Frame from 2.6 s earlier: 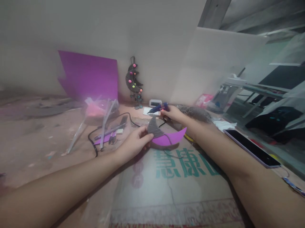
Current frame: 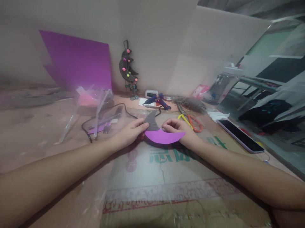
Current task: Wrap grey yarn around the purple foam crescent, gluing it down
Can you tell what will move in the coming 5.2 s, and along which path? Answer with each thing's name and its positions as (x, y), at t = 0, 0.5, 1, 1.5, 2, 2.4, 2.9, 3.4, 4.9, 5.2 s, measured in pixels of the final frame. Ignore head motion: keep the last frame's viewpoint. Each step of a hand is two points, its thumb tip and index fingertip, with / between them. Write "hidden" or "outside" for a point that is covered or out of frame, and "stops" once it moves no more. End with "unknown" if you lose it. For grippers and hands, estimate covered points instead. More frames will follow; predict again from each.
purple foam crescent partly wrapped in grey yarn: (159, 136) (158, 133) (156, 123) (158, 131) (152, 130) (150, 132) (149, 143) (149, 145) (150, 139) (150, 131)
blue hot glue gun: (157, 101) (157, 101) (157, 101) (157, 101) (157, 101) (157, 101) (157, 101) (157, 101) hidden (172, 90)
grey yarn strand: (162, 127) (161, 124) (162, 124) (164, 125) (156, 129) (157, 132) (155, 144) (154, 153) (152, 135) (152, 135)
left hand: (150, 125)/(145, 131) (149, 122)/(145, 129) (147, 119)/(144, 124) (149, 120)/(150, 116) (147, 119)/(143, 128) (147, 118)/(140, 129) (153, 127)/(148, 133) (156, 133)/(150, 138) (151, 124)/(144, 130) (148, 120)/(142, 125)
right hand: (162, 126)/(164, 128) (164, 127)/(163, 123) (166, 124)/(168, 125) (164, 139)/(164, 138) (162, 141)/(160, 141) (163, 132)/(162, 129) (161, 135)/(162, 136) (160, 136)/(162, 138) unknown

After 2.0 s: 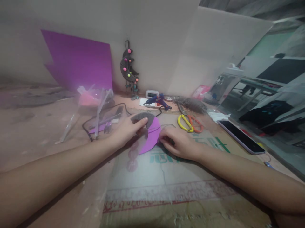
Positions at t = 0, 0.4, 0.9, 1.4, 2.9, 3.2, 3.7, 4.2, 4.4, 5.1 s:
purple foam crescent partly wrapped in grey yarn: (152, 130) (150, 132) (150, 143) (150, 145) (151, 139) (151, 132) (153, 130) stops
blue hot glue gun: (157, 101) (157, 101) (157, 101) (157, 101) hidden (173, 90) (178, 125) (171, 132) stops
grey yarn strand: (157, 129) (158, 132) (156, 144) (154, 153) (152, 135) stops
left hand: (148, 119)/(143, 128) (148, 119)/(141, 129) (154, 127)/(148, 133) (157, 133)/(151, 138) (152, 124)/(144, 131) (148, 121)/(143, 125) (147, 120)/(145, 122) stops
right hand: (162, 141)/(160, 141) (164, 132)/(163, 129) (162, 135)/(163, 136) (161, 137)/(162, 138) unknown

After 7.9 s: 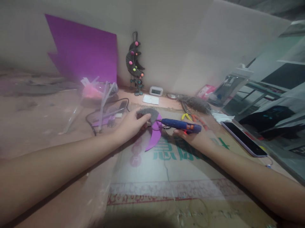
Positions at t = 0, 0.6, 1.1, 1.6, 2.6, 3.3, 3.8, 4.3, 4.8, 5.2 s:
purple foam crescent partly wrapped in grey yarn: (156, 125) (156, 126) (156, 126) (157, 126) (156, 125) (160, 131) (160, 130) (159, 125) stops
blue hot glue gun: (180, 125) (181, 123) (182, 123) (182, 122) (183, 121) (191, 107) (174, 96) (166, 96) stops
grey yarn strand: (158, 130) (158, 130) (158, 130) (158, 130) (158, 130) (158, 130) (158, 130) (158, 130) (165, 132) (163, 129)
left hand: (151, 116)/(149, 116) (151, 115)/(149, 116) (151, 116)/(150, 115) (152, 116)/(150, 117) (151, 115)/(148, 117) (155, 119)/(152, 119) (156, 119)/(153, 119) (153, 115)/(148, 117) (151, 114)/(149, 117) (149, 115)/(147, 117)
right hand: (174, 130)/(180, 132) (176, 128)/(180, 130) (175, 128)/(180, 129) (175, 127)/(180, 128) (177, 126)/(179, 125) (187, 112)/(188, 108) (173, 100)/(173, 96) (169, 97)/(170, 94) (164, 130)/(160, 117) (164, 128)/(161, 123)

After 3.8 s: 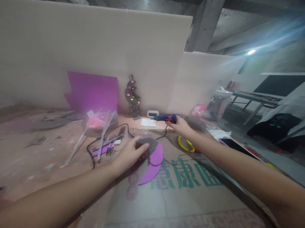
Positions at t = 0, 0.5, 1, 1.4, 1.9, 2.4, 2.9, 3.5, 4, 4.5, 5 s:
purple foam crescent partly wrapped in grey yarn: (156, 155) (154, 150) (153, 149) (152, 149) (153, 152) (153, 152) (153, 155) (154, 161) (155, 162) (156, 163) (160, 146)
blue hot glue gun: (167, 118) (161, 119) (159, 122) stops
grey yarn strand: (158, 164) (158, 164) (158, 159) (156, 155) (155, 155) (155, 155) (157, 151) (160, 151) (160, 152) (160, 152) (159, 150)
left hand: (151, 145)/(149, 144) (148, 140)/(144, 143) (146, 140)/(144, 142) (145, 140)/(143, 142) (147, 143)/(145, 146) (147, 143)/(146, 146) (148, 145)/(146, 148) (150, 149)/(147, 153) (151, 151)/(147, 154) (151, 152)/(148, 154) (149, 143)/(146, 144)
right hand: (166, 122)/(167, 119) (163, 120)/(164, 117) (159, 154)/(155, 141) (159, 152)/(157, 147) (162, 145)/(160, 140) (161, 151)/(160, 146) (164, 146)/(163, 148) (164, 146)/(163, 148) (164, 146)/(164, 148) (163, 147)/(163, 149) (164, 146)/(166, 153)

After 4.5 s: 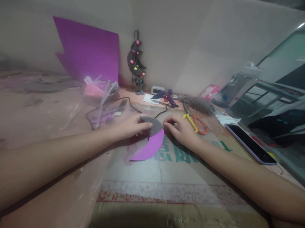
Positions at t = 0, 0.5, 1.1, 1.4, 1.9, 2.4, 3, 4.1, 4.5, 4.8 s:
purple foam crescent partly wrapped in grey yarn: (156, 137) (162, 121) (166, 131) (166, 135) (166, 132) (166, 131) (163, 126) (164, 128) (164, 131) (164, 132)
grey yarn strand: (163, 126) (162, 123) (161, 120) (161, 119) hidden hidden (169, 119) (168, 118) (167, 118) (164, 120)
left hand: (152, 126)/(149, 128) (151, 117)/(148, 119) (155, 125)/(149, 131) (156, 129)/(151, 134) (155, 125)/(149, 132) (155, 126)/(150, 131) (151, 121)/(145, 126) (153, 123)/(149, 128) (153, 125)/(149, 130) (153, 126)/(151, 130)
right hand: (166, 123)/(165, 125) (167, 122)/(168, 130) (163, 125)/(160, 126) (161, 129)/(160, 132) (160, 130)/(161, 133) (162, 127)/(163, 134) (177, 110)/(172, 117) (169, 116)/(170, 122) (172, 122)/(171, 122) (167, 125)/(167, 122)

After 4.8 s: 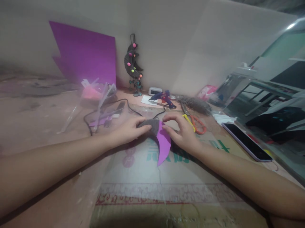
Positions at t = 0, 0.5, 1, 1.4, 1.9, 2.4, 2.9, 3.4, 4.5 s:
purple foam crescent partly wrapped in grey yarn: (162, 133) (162, 138) (164, 140) (164, 140) (164, 141) (165, 135) (163, 127) (163, 128) (161, 123)
grey yarn strand: (162, 121) (159, 122) (159, 123) (159, 123) (158, 126) (160, 120) (163, 120) (167, 120) (167, 116)
left hand: (151, 127)/(150, 131) (152, 131)/(154, 131) (153, 135)/(153, 135) (153, 134)/(154, 134) (153, 137)/(149, 139) (153, 130)/(153, 131) (151, 124)/(152, 127) (152, 125)/(152, 128) (148, 120)/(143, 127)
right hand: (164, 126)/(164, 122) (161, 130)/(161, 133) (161, 130)/(162, 135) (162, 126)/(161, 131) (162, 128)/(161, 134) (165, 122)/(166, 132) (161, 126)/(164, 127) (168, 119)/(168, 127) (167, 117)/(166, 122)

